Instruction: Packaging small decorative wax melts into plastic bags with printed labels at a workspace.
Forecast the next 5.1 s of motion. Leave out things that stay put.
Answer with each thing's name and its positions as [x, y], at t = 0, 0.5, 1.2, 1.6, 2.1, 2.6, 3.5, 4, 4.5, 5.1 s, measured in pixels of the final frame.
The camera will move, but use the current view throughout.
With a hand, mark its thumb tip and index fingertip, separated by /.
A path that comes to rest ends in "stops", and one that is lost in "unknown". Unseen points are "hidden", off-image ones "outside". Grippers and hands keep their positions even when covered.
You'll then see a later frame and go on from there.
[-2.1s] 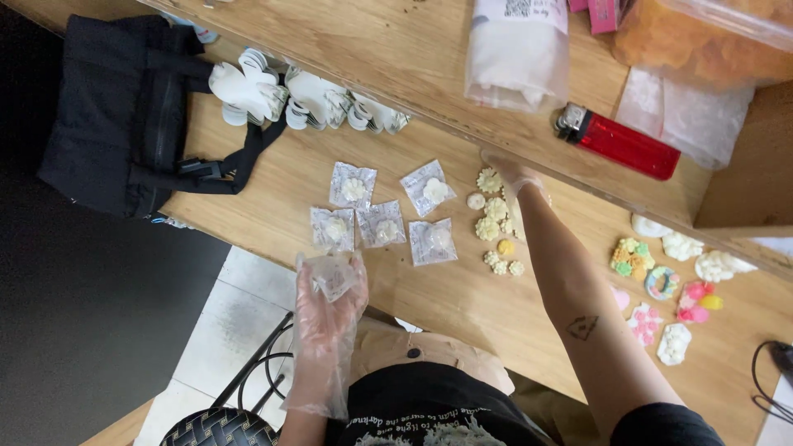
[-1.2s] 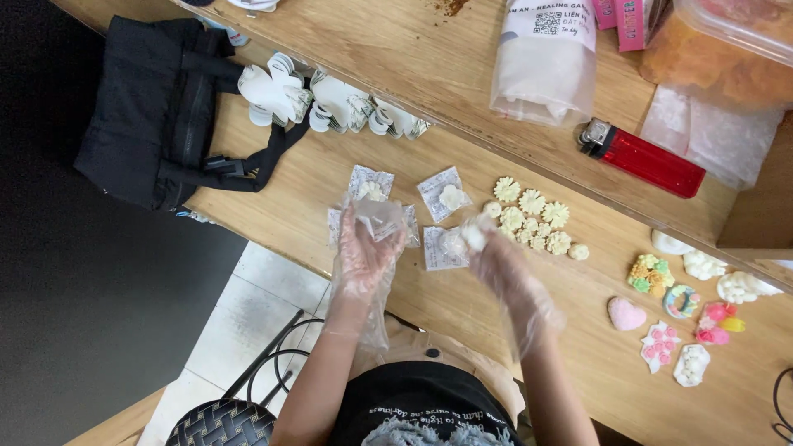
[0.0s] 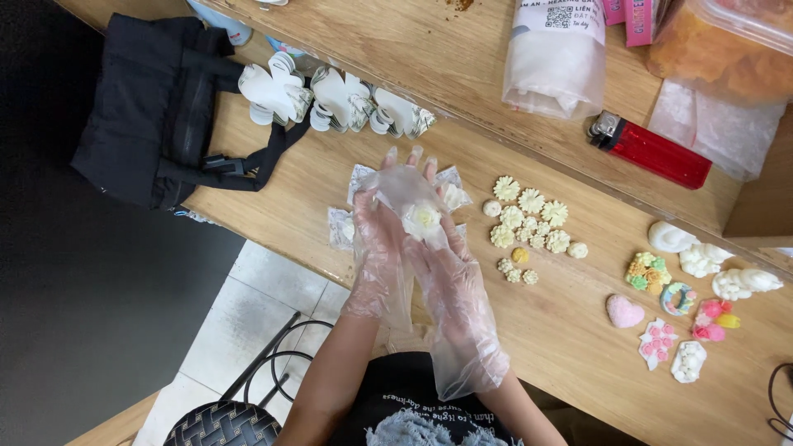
small printed plastic bag: [404, 196] [404, 204] [427, 229] [437, 234] [459, 251] [462, 261] [461, 276] [440, 291] [435, 295] [338, 202]
left hand: [370, 183]/[390, 153] [365, 186]/[388, 164] [398, 214]/[439, 208] [405, 226]/[445, 232] [437, 250]/[443, 222] [436, 243]/[444, 216] [441, 262]/[447, 247] [441, 272]/[446, 258] [416, 280]/[411, 272] [321, 209]/[323, 202]
right hand: [436, 247]/[437, 209] [430, 250]/[437, 223] [439, 256]/[462, 210] [460, 271]/[457, 231] [486, 251]/[496, 255] [495, 249]/[496, 241] [495, 256]/[494, 257] [458, 285]/[462, 270] [470, 283]/[468, 274] [358, 200]/[356, 196]

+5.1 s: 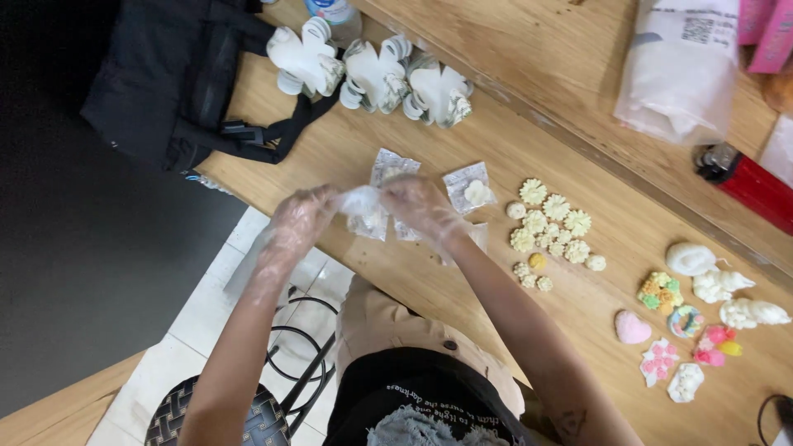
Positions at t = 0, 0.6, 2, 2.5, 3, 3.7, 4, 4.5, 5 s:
small printed plastic bag: [361, 202] [349, 172] [328, 176] stops
white flower wax melt: hidden [348, 169] [330, 174] stops
small printed plastic bag: hidden hidden hidden outside outside outside outside [655, 360] [540, 309]
left hand: [342, 206]/[344, 199] [335, 198]/[338, 180] outside outside outside outside outside [634, 369]/[631, 330] [538, 322]/[538, 281]
right hand: [382, 202]/[379, 197] [388, 184]/[384, 169] outside outside outside outside outside [701, 419]/[755, 392] [607, 323]/[603, 318]

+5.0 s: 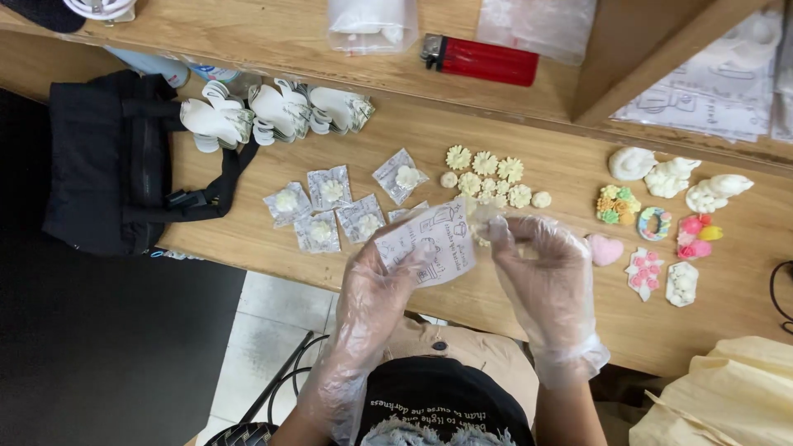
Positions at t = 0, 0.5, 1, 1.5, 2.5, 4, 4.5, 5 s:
small printed plastic bag: [429, 244] [398, 232] [438, 198] [444, 197] [432, 194] [417, 213] [413, 212] [412, 217]
left hand: [428, 256]/[422, 221] [393, 240]/[394, 222] [433, 249]/[403, 193] [420, 232]/[406, 189] [413, 202]/[422, 189] [402, 234]/[395, 173] [406, 223]/[388, 169] [416, 230]/[393, 172]
right hand: [490, 232]/[490, 230] [457, 227]/[453, 216] [447, 224]/[454, 202] [433, 241]/[434, 206] [425, 248]/[423, 205] [423, 232]/[446, 211] [432, 233]/[450, 217] [430, 243]/[445, 233]

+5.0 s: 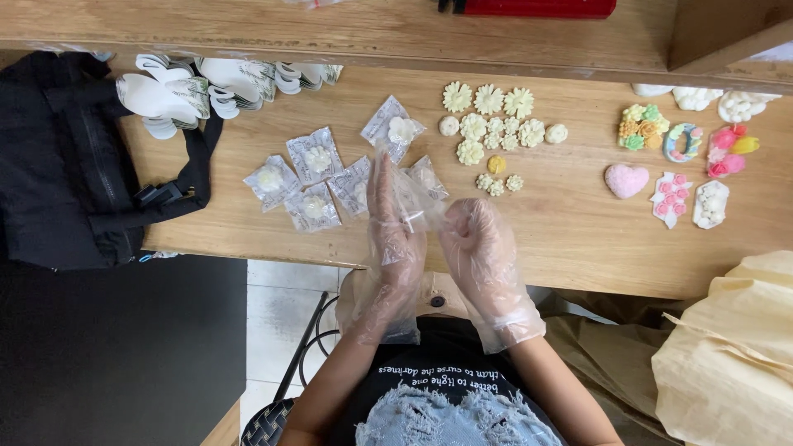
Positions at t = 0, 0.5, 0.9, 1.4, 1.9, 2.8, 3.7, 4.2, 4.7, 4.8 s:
small printed plastic bag: [413, 202] [417, 200] [412, 206] [406, 218] [397, 231] [397, 218] [350, 234] [359, 215] [376, 202] [376, 203]
small round cream wax melt: [556, 133] [556, 133] [556, 133] [556, 133] [556, 133] [556, 133] [556, 133] [556, 133] [563, 141] [551, 150]
left hand: [419, 214]/[384, 155] [405, 220]/[399, 160] [395, 231]/[381, 176] [383, 230]/[353, 200] [367, 207]/[387, 190] [358, 190]/[395, 186] [314, 221]/[374, 216] [324, 199]/[374, 195] [341, 185]/[382, 181] [342, 184]/[381, 178]
right hand: [438, 227]/[452, 215] [438, 222]/[455, 203] [439, 222]/[444, 213] [434, 233]/[432, 224] [424, 247]/[423, 236] [448, 242]/[465, 220] [435, 142]/[472, 121] [556, 150]/[568, 112] [553, 143]/[567, 131] [564, 142]/[575, 140]

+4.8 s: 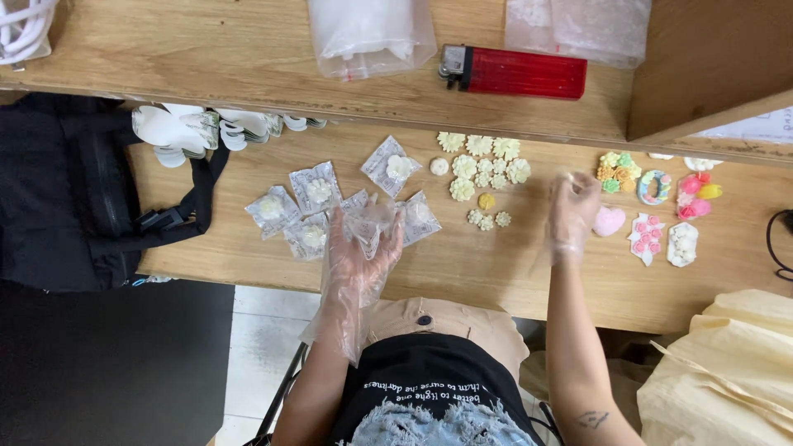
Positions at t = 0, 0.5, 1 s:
small round cream wax melt: [539, 184] [466, 238] [528, 201]
right hand: [550, 175]/[560, 172] [480, 228]/[470, 214] [515, 195]/[545, 176]

